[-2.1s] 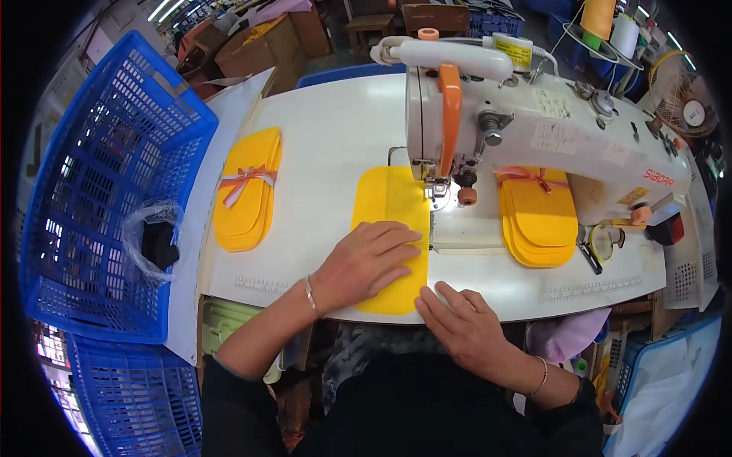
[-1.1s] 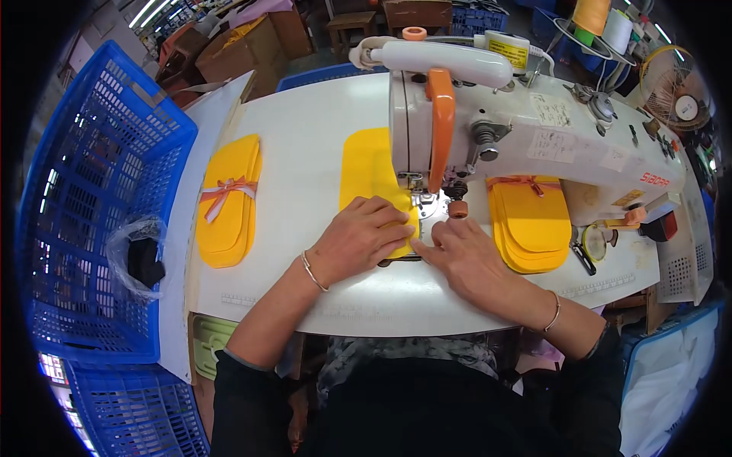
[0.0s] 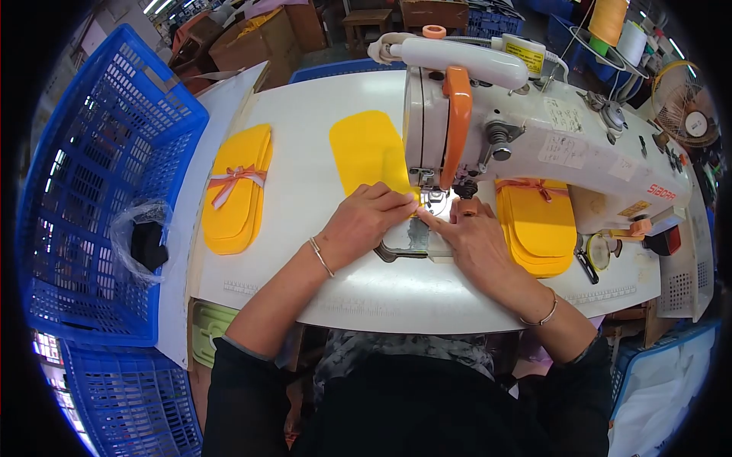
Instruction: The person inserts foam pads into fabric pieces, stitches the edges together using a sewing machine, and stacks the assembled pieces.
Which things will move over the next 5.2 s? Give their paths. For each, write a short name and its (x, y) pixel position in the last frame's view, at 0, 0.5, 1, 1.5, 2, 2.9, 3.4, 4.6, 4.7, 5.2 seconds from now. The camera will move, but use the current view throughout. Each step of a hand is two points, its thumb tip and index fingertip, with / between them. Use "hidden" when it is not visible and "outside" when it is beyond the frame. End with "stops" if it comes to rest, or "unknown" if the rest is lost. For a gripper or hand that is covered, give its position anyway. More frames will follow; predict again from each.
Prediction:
yellow stitched fabric pouch: (373, 163) (348, 187) (348, 196) (349, 190) (340, 206) (382, 248) (387, 238) (393, 248) (375, 247) (408, 252)
left hand: (390, 220)/(412, 206) (399, 224)/(415, 208) (387, 229)/(411, 220) (384, 227)/(413, 214) (386, 224)/(412, 204) (406, 228)/(415, 205) (392, 290)/(404, 268) (362, 289)/(356, 286) (348, 282)/(346, 280) (383, 308)/(387, 306)
right hand: (454, 233)/(424, 214) (455, 233)/(426, 213) (459, 237)/(422, 218) (454, 232)/(421, 213) (449, 229)/(420, 210) (452, 238)/(424, 219) (418, 307)/(420, 300) (447, 318)/(447, 291) (532, 314)/(545, 288) (644, 364)/(646, 367)

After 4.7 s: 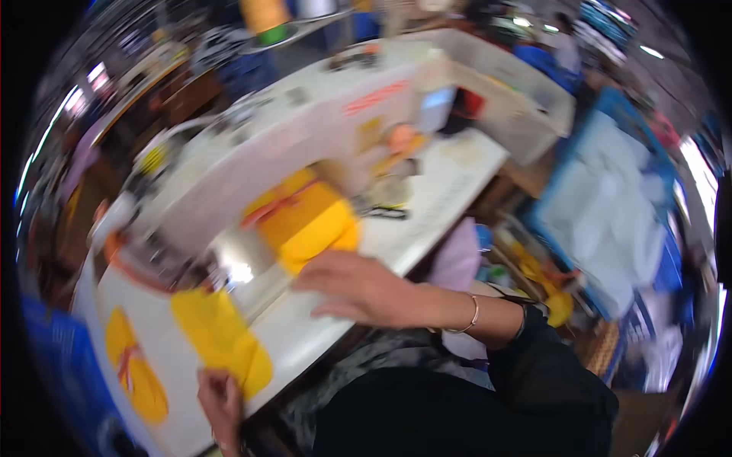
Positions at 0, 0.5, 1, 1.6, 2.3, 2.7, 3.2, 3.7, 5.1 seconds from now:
yellow stitched fabric pouch: (222, 340) (226, 331) (225, 336) (211, 339) (194, 344) (208, 335) (215, 333) (219, 332) (192, 301)
white foam pad: hidden hidden (570, 208) (359, 368) (258, 369) (259, 379) hidden hidden hidden
left hand: (228, 377)/(225, 377) (246, 380)/(249, 377) (246, 376)/(247, 372) (226, 379)/(220, 368) (214, 385)/(187, 375) (240, 389)/(186, 365) (246, 389)/(196, 359) (222, 334)/(196, 309) (218, 325)/(204, 306)
right hand: (328, 306)/(313, 282) (556, 205)/(561, 204) (560, 193)/(572, 195) (367, 350)/(359, 338) (273, 353)/(253, 350) (271, 357)/(244, 351) (251, 363)/(229, 353) (293, 384)/(274, 357) (259, 310)/(239, 315)

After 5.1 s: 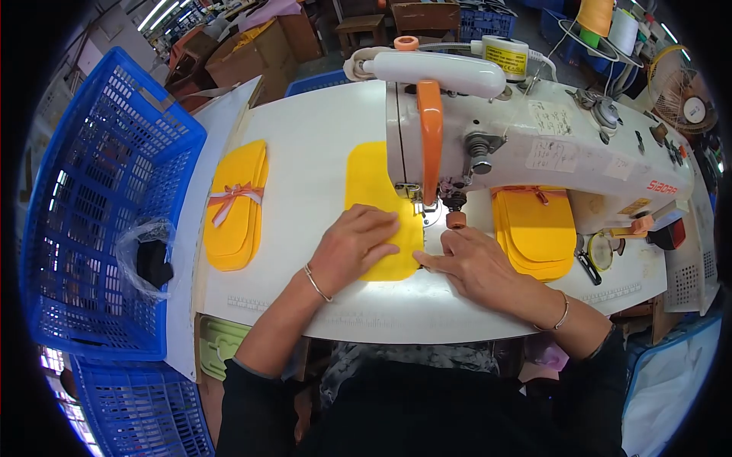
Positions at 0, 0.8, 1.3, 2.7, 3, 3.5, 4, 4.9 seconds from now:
yellow stitched fabric pouch: (380, 206) (375, 187) (362, 171) (340, 205) (337, 206) (336, 234) (374, 257) (271, 141)
left hand: (387, 246)/(388, 219) (381, 245)/(409, 233) (382, 231)/(411, 213) (376, 241)/(406, 231) (380, 232)/(409, 219) (394, 237)/(410, 220) (408, 261)/(408, 221) (251, 129)/(252, 98)
right hand: (444, 266)/(420, 255) (444, 264)/(421, 253) (446, 260)/(424, 249) (449, 254)/(422, 238) (446, 255)/(420, 240) (445, 255)/(420, 241) (446, 259)/(423, 242) (594, 259)/(600, 249)

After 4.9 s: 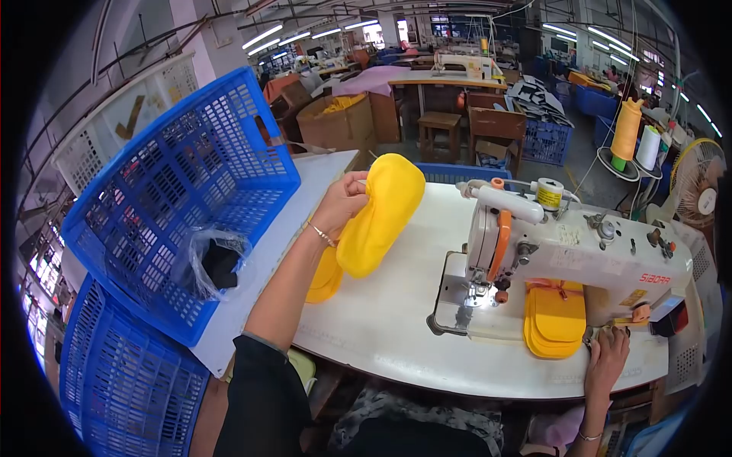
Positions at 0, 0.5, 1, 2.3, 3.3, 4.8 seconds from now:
yellow stitched fabric pouch: (382, 215) (412, 193) hidden hidden hidden hidden
yellow fabric piece: hidden (557, 309) (552, 311) (497, 365) (416, 337) (432, 336)
yellow fabric piece: hidden hidden hidden (350, 253) (320, 253) (372, 326)
left hand: (371, 201)/(375, 178) (428, 203)/(435, 194) (431, 307)/(450, 293) (478, 371)/(489, 363) (319, 254)/(320, 252) (375, 291)/(367, 279)
right hand: (599, 343)/(605, 335) (596, 341)/(606, 335) (565, 339)/(571, 333) (441, 414)/(452, 399) (412, 376)/(412, 357) (428, 386)/(438, 354)

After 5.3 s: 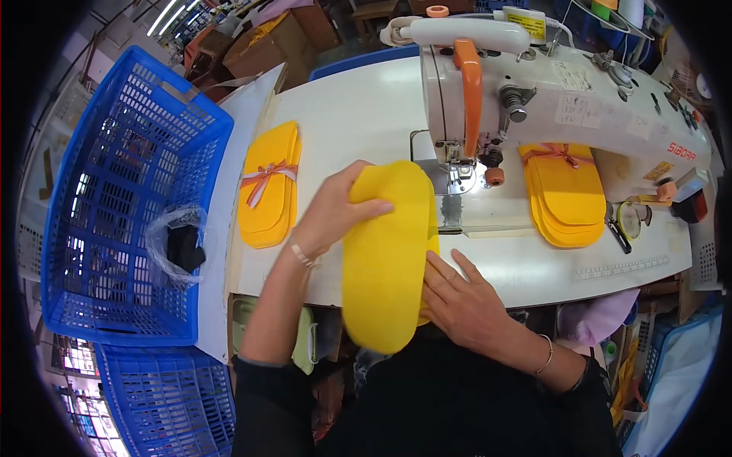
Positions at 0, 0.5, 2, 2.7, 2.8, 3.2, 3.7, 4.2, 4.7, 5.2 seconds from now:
yellow fabric piece: (388, 254) (397, 241) (408, 245) (418, 236) (416, 231) (424, 229) stops
left hand: (386, 203)/(379, 181) (395, 203)/(386, 184) (408, 200)/(418, 173) (435, 193)/(443, 175) (433, 190)/(442, 173) (414, 292)/(419, 283) (428, 308)/(426, 290) (429, 304)/(428, 283) (437, 303)/(429, 281) (432, 300)/(430, 280)
right hand: (421, 314)/(418, 278) (435, 293)/(425, 270) (445, 307)/(435, 291) (459, 297)/(449, 272) (460, 292)/(449, 267) (483, 294)/(465, 277) (483, 300)/(461, 289) (476, 299)/(453, 288) (479, 291)/(452, 274) (480, 296)/(455, 281)

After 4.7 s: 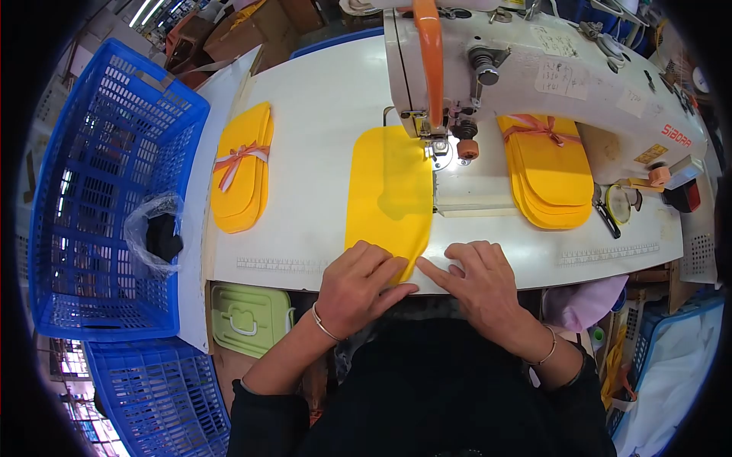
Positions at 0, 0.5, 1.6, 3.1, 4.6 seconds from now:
yellow fabric piece: (390, 207) (390, 207) (391, 208) (391, 202) (385, 138)
left hand: (410, 287)/(401, 263) (405, 283)/(402, 263) (410, 295)/(407, 270) (408, 279)/(413, 265) (406, 194)/(414, 182)
right hand: (455, 274)/(425, 256) (457, 279)/(429, 264) (455, 283)/(422, 273) (451, 298)/(429, 271) (460, 200)/(426, 183)

